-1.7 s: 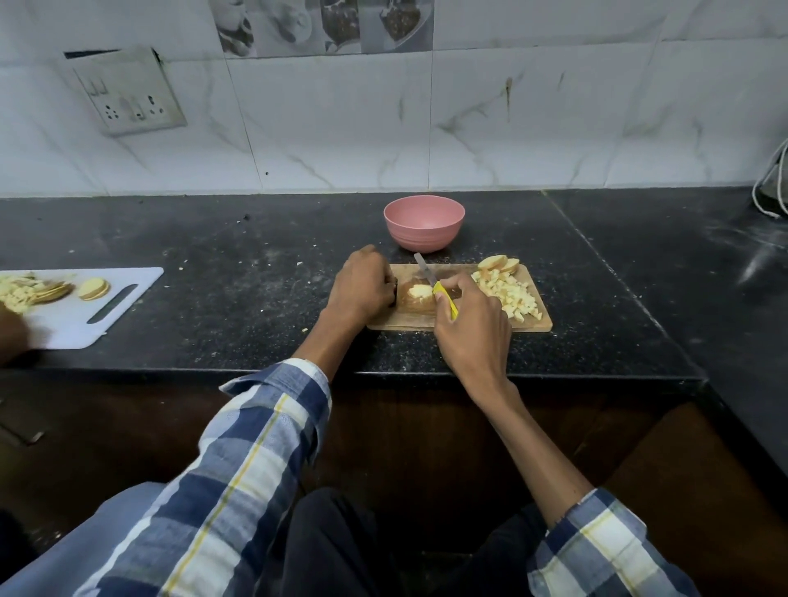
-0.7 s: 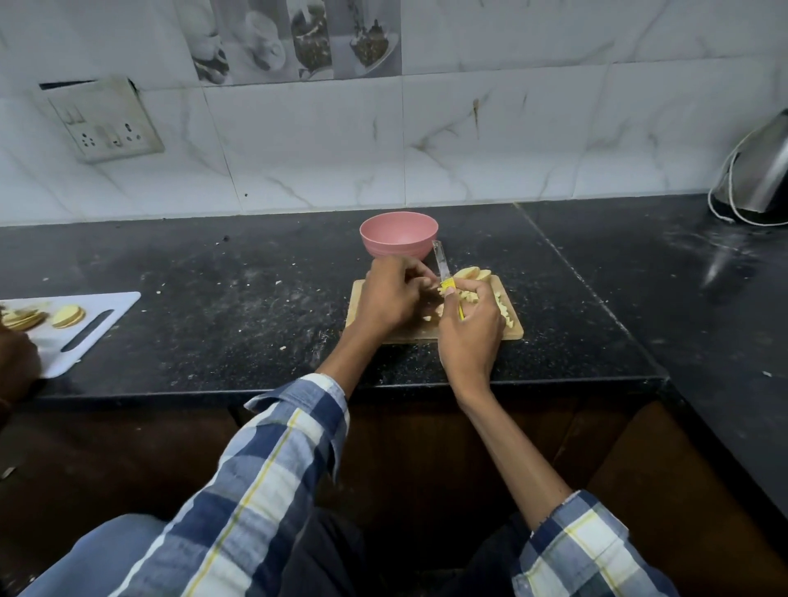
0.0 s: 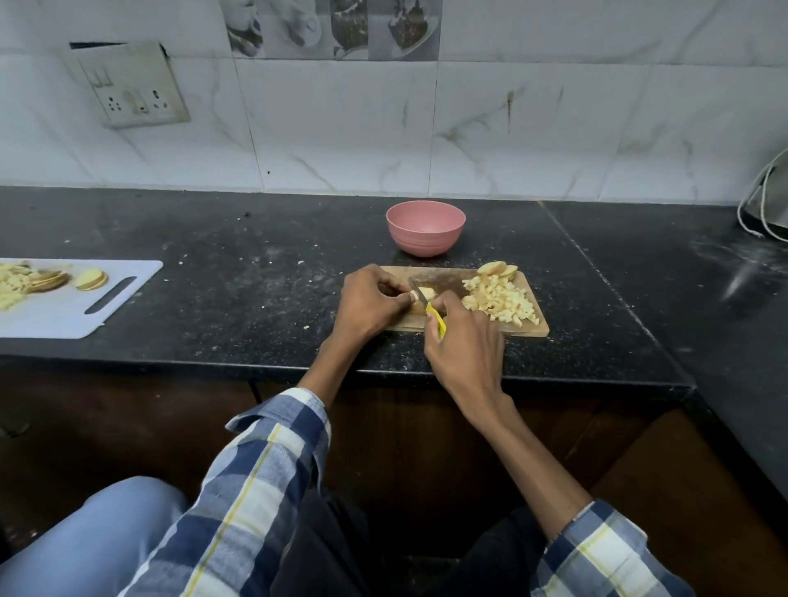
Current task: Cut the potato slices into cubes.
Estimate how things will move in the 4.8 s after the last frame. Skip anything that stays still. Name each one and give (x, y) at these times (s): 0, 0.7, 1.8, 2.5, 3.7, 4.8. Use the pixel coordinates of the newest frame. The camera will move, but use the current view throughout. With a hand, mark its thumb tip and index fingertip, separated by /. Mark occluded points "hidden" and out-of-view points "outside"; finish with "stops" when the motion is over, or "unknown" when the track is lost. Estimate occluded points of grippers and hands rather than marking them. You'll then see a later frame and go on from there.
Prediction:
yellow-handled knife: (430, 309) (430, 320) (522, 251) stops
round potato slice: hidden hidden (492, 268) (492, 268) (494, 266) (474, 245)
left hand: (409, 297)/(410, 293) (410, 295)/(407, 293) (458, 295)/(462, 285) (442, 292)/(443, 284) (494, 253)/(490, 253) (475, 245)/(478, 230)
right hand: (431, 314)/(434, 309) (437, 328)/(438, 316) (530, 255)/(527, 256) stops

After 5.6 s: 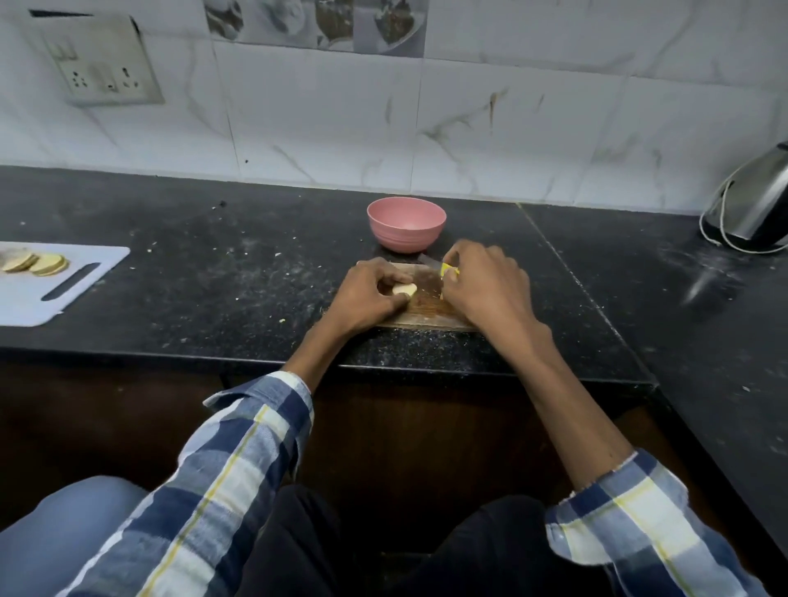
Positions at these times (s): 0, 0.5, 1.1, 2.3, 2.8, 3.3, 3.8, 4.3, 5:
yellow-handled knife: (441, 266) (423, 289) (430, 306) (430, 300) (411, 291) (419, 289) (405, 292) (410, 293) (398, 301)
left hand: (404, 296)/(409, 282) (403, 295)/(402, 283) (404, 296)/(402, 284) (399, 297)/(398, 286) (394, 297)/(396, 288) (393, 297)/(395, 289) (392, 297)/(391, 293) (386, 294)/(391, 290) (383, 297)/(389, 301)
right hand: (450, 270)/(450, 262) (429, 289)/(428, 277) (436, 311)/(436, 295) (437, 303)/(436, 292) (417, 303)/(418, 284) (422, 294)/(426, 285) (409, 303)/(414, 284) (415, 299)/(421, 287) (406, 312)/(411, 296)

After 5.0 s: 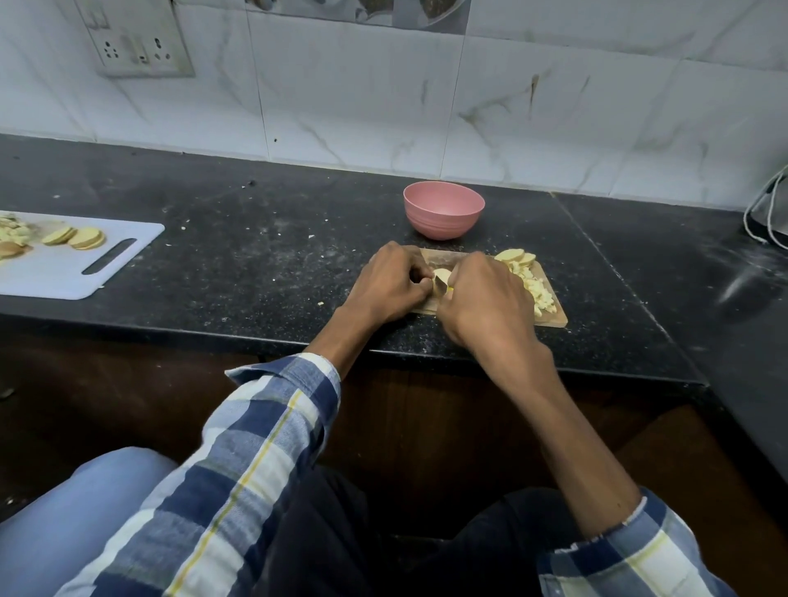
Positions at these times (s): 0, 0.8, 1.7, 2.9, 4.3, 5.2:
yellow-handled knife: (445, 288) (501, 269) (475, 286) (473, 288) (483, 284) (474, 286)
left hand: (423, 283)/(427, 288) (436, 283)/(457, 273) (446, 281)/(441, 271) (443, 284)/(440, 272) (435, 287)/(438, 272) (432, 285)/(433, 275)
right hand: (453, 299)/(458, 284) (509, 275)/(510, 265) (482, 293)/(484, 277) (477, 295)/(479, 275) (492, 289)/(490, 277) (481, 290)/(484, 278)

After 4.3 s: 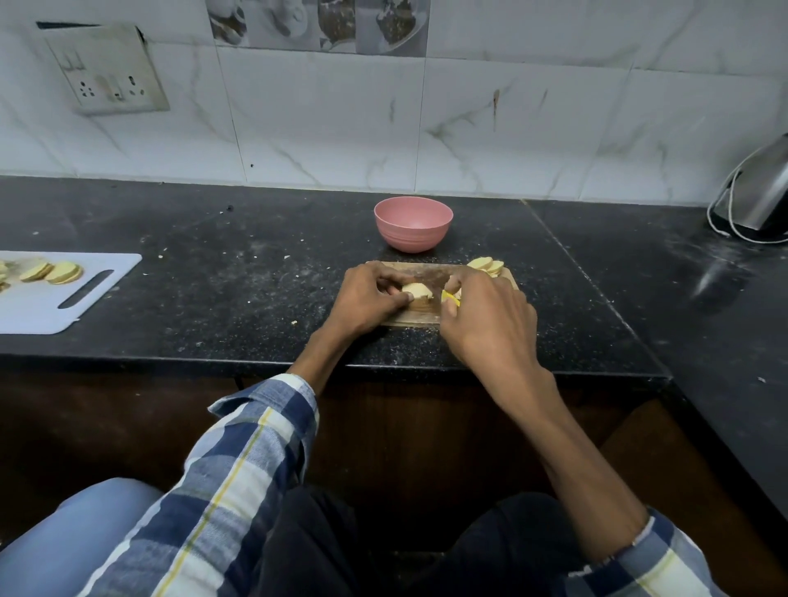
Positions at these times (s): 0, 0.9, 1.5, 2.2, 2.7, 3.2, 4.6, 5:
yellow-handled knife: (446, 294) (437, 296) (423, 296) (471, 259) (502, 227) (497, 231) stops
left hand: (407, 299)/(409, 284) (403, 297)/(404, 288) (402, 298)/(406, 294) (397, 282)/(404, 275) (425, 237)/(441, 254) (457, 234)/(477, 252) (493, 262)/(483, 258) (492, 261)/(482, 254)
right hand: (453, 298)/(452, 287) (444, 300)/(447, 288) (432, 303)/(436, 287) (479, 266)/(478, 262) (512, 241)/(500, 247) (505, 242)/(494, 249) stops

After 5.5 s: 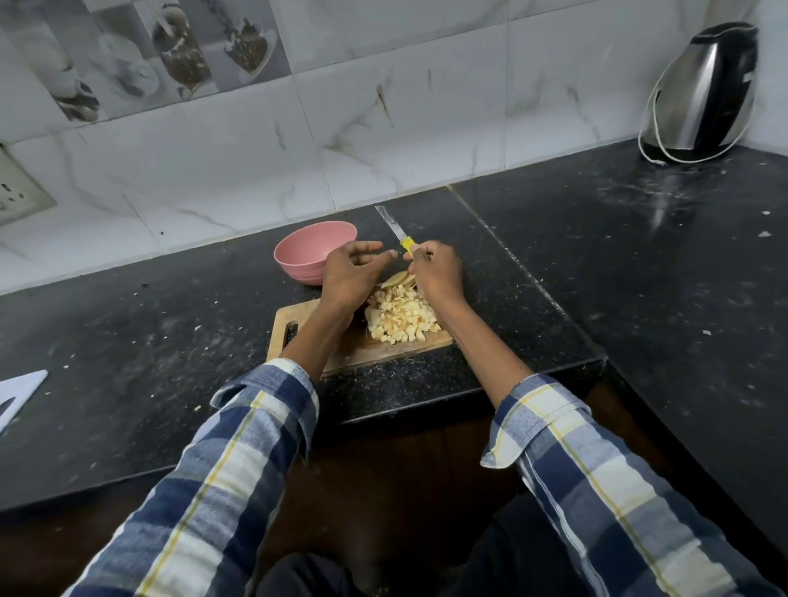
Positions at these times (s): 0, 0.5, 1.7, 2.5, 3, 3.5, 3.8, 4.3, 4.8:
yellow-handled knife: (405, 241) (408, 217) (412, 231) (406, 235) (403, 234) (414, 234) (410, 236) (398, 237) (333, 285)
round potato slice: (394, 279) (394, 279) (348, 281) (330, 320) (336, 325) (329, 328) (330, 329) stops
left hand: (396, 251)/(381, 247) (334, 288)/(324, 277) (345, 268)/(345, 263) (306, 322)/(316, 289) (322, 328)/(345, 313) (337, 341)/(336, 318) (362, 321)/(352, 295) (319, 336)/(343, 324) (320, 345)/(331, 318)
right hand: (419, 249)/(407, 255) (417, 233)/(401, 236) (424, 247)/(414, 260) (419, 246)/(410, 261) (418, 246)/(408, 260) (427, 251)/(415, 260) (424, 250)/(411, 262) (413, 246)/(402, 259) (344, 289)/(348, 283)

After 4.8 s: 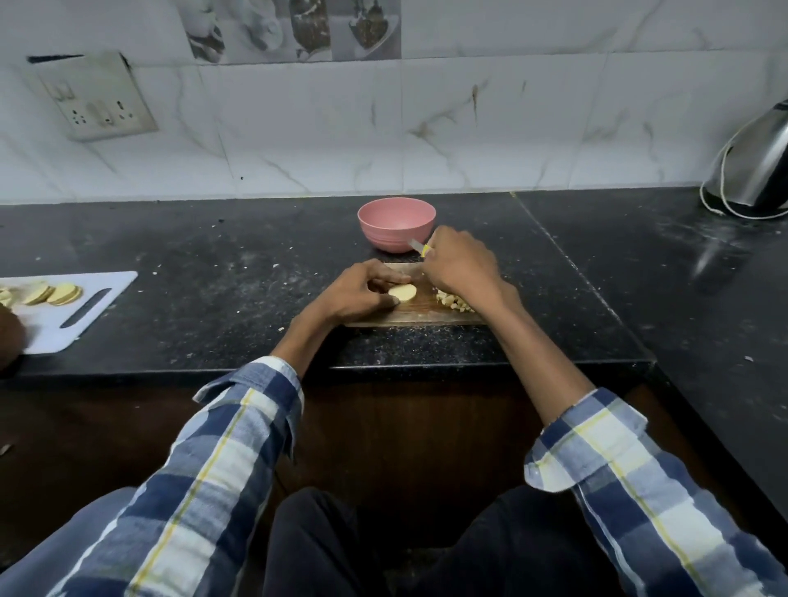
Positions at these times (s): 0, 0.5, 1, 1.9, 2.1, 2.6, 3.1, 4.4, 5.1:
yellow-handled knife: (422, 249) (432, 273) (418, 285) (420, 288) (417, 287) (433, 287) (412, 288) (415, 300) (400, 288)
left hand: (394, 300)/(408, 280) (408, 297)/(400, 289) (403, 297)/(402, 283) (402, 299)/(396, 286) (403, 299)/(395, 288) (401, 298)/(396, 287) (399, 299)/(393, 289) (397, 299)/(391, 290) (387, 300)/(389, 295)
right hand: (433, 254)/(433, 251) (437, 282)/(436, 274) (424, 288)/(427, 273) (428, 286)/(429, 274) (423, 289)/(423, 279) (434, 288)/(432, 279) (419, 294)/(420, 282) (421, 309)/(422, 290) (406, 294)/(408, 285)

